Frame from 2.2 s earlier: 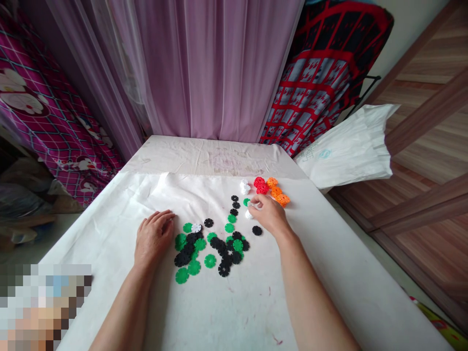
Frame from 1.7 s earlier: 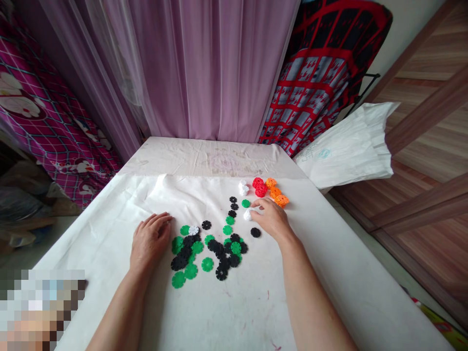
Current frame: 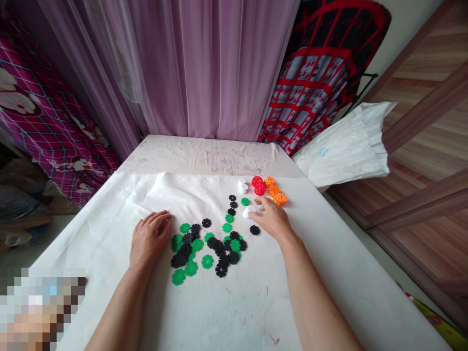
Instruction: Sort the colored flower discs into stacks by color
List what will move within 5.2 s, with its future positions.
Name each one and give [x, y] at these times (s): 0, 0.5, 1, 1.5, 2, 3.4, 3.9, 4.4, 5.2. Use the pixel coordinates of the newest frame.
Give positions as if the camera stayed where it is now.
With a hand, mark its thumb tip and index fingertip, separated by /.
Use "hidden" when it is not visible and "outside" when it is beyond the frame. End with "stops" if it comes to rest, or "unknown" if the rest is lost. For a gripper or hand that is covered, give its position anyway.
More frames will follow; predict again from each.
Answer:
stack of white flower discs: [247, 214] [247, 214] [247, 214] [247, 214] [247, 214] [247, 214] [248, 199] [246, 194] [246, 193]
black flower disc: [233, 198] [233, 198] [233, 198] [229, 200] [218, 206] stops
right hand: [250, 213]/[251, 203] [245, 210]/[250, 204] [247, 196]/[242, 193] [237, 207]/[232, 205] [249, 206]/[254, 194] [251, 221]/[248, 202] [247, 205]/[248, 193] [245, 199]/[250, 190] [257, 239]/[255, 223]

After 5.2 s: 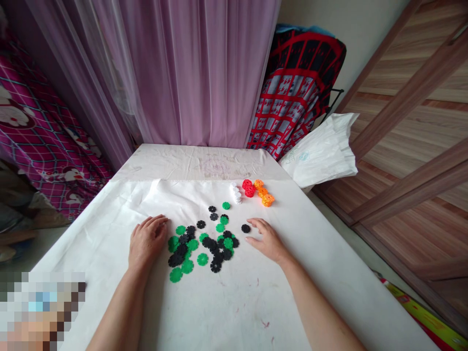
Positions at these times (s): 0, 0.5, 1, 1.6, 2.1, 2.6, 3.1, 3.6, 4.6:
black flower disc: [216, 266] [216, 266] [216, 266] [238, 241] [248, 223] [247, 226] [247, 225] [247, 225] hidden
black flower disc: hidden hidden hidden [235, 229] [235, 229] [235, 229] [235, 229] [232, 230] [226, 233]
left hand: [163, 225]/[167, 221] [208, 272]/[189, 233] [227, 242]/[215, 217] [173, 222]/[169, 214] [173, 221]/[169, 212] [174, 222]/[171, 213] stops
right hand: [248, 237]/[246, 223] [246, 230]/[242, 222] [246, 229]/[242, 221] [239, 244]/[237, 241] [249, 227]/[251, 223] [248, 229]/[248, 227] [248, 228]/[248, 224] [227, 240]/[226, 241] [222, 236]/[224, 232]

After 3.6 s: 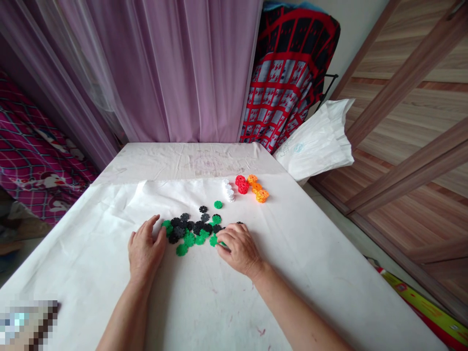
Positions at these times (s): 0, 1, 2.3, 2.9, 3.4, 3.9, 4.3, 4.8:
black flower disc: [224, 231] [218, 234] [239, 225] [240, 226] hidden hidden hidden hidden
black flower disc: hidden hidden [226, 231] [226, 231] [226, 230] [242, 221] [234, 224] [234, 224]
right hand: [219, 242]/[218, 243] [214, 237]/[215, 233] [243, 226]/[240, 222] [241, 228]/[239, 223] [230, 235]/[228, 232] [243, 224]/[242, 218] [242, 227]/[239, 221] [240, 228]/[237, 220]

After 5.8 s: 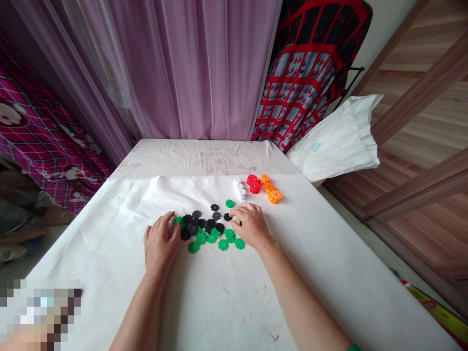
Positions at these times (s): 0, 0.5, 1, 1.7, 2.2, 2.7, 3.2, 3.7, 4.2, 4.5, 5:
black flower disc: [227, 216] [241, 209] [245, 222] [244, 224] [244, 224] hidden hidden hidden hidden hidden hidden
black flower disc: [219, 228] [219, 228] [219, 228] [215, 238] [251, 219] [245, 223] [244, 224] [244, 224] [244, 224] hidden hidden
black flower disc: hidden hidden hidden hidden [210, 232] [210, 232] [214, 233] [213, 236] [247, 217] [247, 221] [245, 223]
right hand: [232, 221]/[228, 220] [242, 214]/[239, 205] [247, 225]/[241, 220] [218, 241]/[211, 243] [252, 223]/[249, 218] [247, 227]/[243, 221] [219, 240]/[212, 238] [214, 242]/[213, 238] [245, 223]/[242, 214] [250, 225]/[247, 217] [249, 225]/[244, 217]

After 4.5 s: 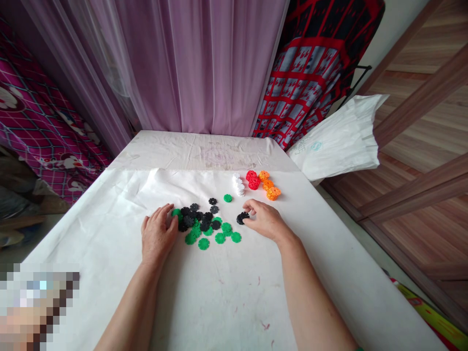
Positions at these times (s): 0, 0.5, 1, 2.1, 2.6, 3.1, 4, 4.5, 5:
black flower disc: [216, 225] [216, 225] [215, 226] [240, 219] [240, 219] [240, 219] hidden hidden hidden
black flower disc: hidden [205, 226] [205, 226] [205, 226] [206, 231] [248, 207] [241, 219] stops
black flower disc: [213, 201] [213, 201] [213, 201] [213, 201] [213, 201] [213, 201] [213, 201] [214, 203] [249, 206]
left hand: [173, 216]/[173, 207] [173, 217]/[174, 207] [174, 217]/[174, 207] [173, 217]/[173, 207] [158, 217]/[158, 209] [167, 215]/[161, 206] [152, 212]/[153, 207] stops
right hand: [247, 220]/[244, 212] [246, 220]/[241, 212] [214, 230]/[211, 227] [248, 210]/[243, 209] [205, 233]/[198, 227] [248, 210]/[246, 194] [239, 205]/[230, 202] [216, 207]/[208, 207] [246, 209]/[243, 203]

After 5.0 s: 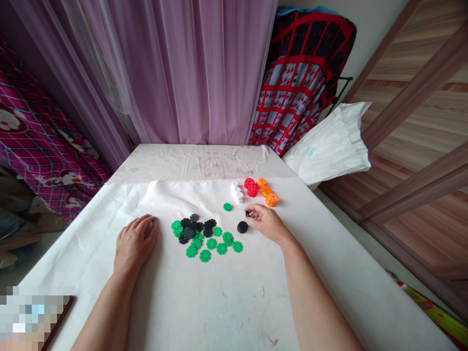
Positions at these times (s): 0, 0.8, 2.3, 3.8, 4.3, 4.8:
black flower disc: [249, 214] [241, 225] [241, 224] [241, 224] hidden hidden
black flower disc: hidden hidden [216, 237] [244, 218] [241, 226] [241, 226]
left hand: [152, 224]/[155, 219] [165, 226]/[161, 215] [165, 226]/[165, 217] [168, 227]/[169, 217] stops
right hand: [246, 217]/[242, 210] [244, 226]/[238, 219] [223, 242]/[219, 239] [245, 222]/[243, 217] [247, 224]/[243, 217] [239, 252]/[236, 245]

